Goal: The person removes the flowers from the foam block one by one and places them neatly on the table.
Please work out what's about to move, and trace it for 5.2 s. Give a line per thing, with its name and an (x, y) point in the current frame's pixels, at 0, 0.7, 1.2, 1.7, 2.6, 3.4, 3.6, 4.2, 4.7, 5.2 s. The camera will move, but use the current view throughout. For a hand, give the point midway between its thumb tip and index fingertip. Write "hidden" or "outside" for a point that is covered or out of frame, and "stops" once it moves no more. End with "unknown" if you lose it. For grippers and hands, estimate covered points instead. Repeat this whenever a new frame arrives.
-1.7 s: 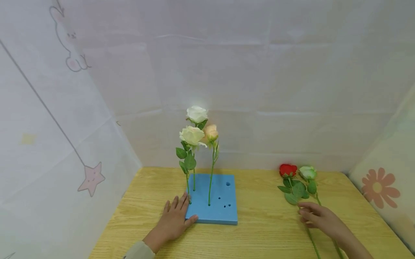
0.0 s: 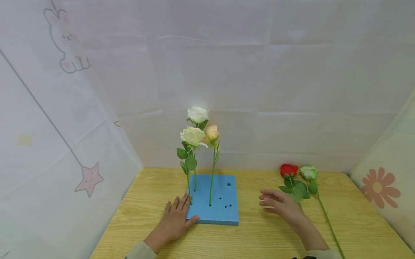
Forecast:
right hand: (257, 195) (245, 191) (238, 189) (231, 186) (221, 182) (211, 179) (210, 178) (205, 178) (203, 180) (205, 177)

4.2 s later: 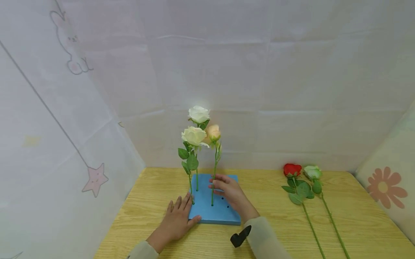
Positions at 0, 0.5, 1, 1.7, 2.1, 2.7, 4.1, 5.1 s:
peach rose: (216, 159) (216, 159) (218, 158) (223, 156) (230, 159) (243, 164) (268, 176) (280, 182)
right hand: (207, 178) (205, 180) (207, 176) (211, 175) (218, 178) (230, 183) (258, 193) (271, 199)

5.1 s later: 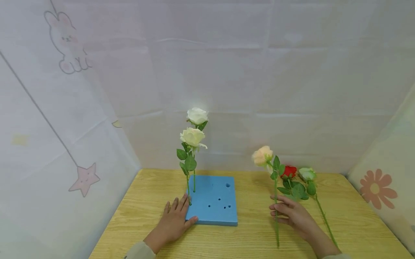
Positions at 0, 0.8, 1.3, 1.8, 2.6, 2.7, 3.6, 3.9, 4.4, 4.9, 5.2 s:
peach rose: (276, 183) (279, 189) (279, 191) stops
right hand: (267, 200) (273, 203) (274, 204) (273, 204) (271, 206) (271, 206) (279, 207) (277, 201) (260, 195) (247, 191) (239, 190)

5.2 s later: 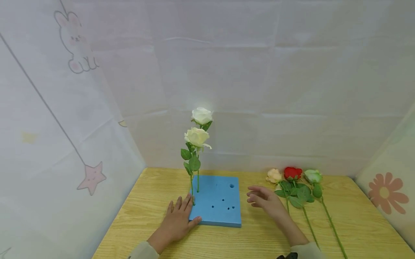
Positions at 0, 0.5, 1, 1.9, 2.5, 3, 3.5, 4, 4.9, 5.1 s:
right hand: (244, 192) (233, 189) (226, 188) (210, 185) (202, 183) (196, 182) (190, 182) (185, 183) (182, 185) (182, 185)

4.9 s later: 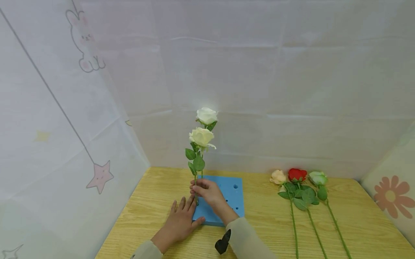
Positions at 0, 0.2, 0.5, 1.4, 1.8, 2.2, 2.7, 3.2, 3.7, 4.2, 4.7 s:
cream yellow rose: (196, 165) (196, 164) (195, 164) (200, 156) (208, 154) (215, 154) (227, 157) (238, 159) (248, 162) (257, 168) (265, 178)
right hand: (186, 185) (186, 185) (186, 185) (189, 177) (196, 176) (203, 178) (215, 181) (227, 183) (237, 187) (248, 188) (256, 195)

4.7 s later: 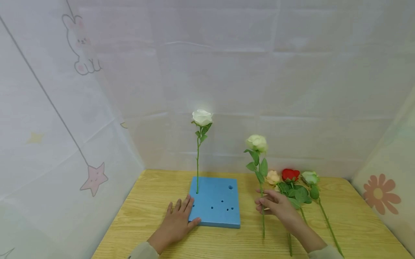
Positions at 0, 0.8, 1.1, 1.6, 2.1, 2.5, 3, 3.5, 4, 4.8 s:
cream yellow rose: (261, 178) (267, 191) (268, 195) (265, 198) (263, 200) stops
right hand: (252, 195) (258, 204) (258, 207) (257, 210) (255, 210) (254, 210) (257, 213) (260, 208) (254, 196) (237, 184)

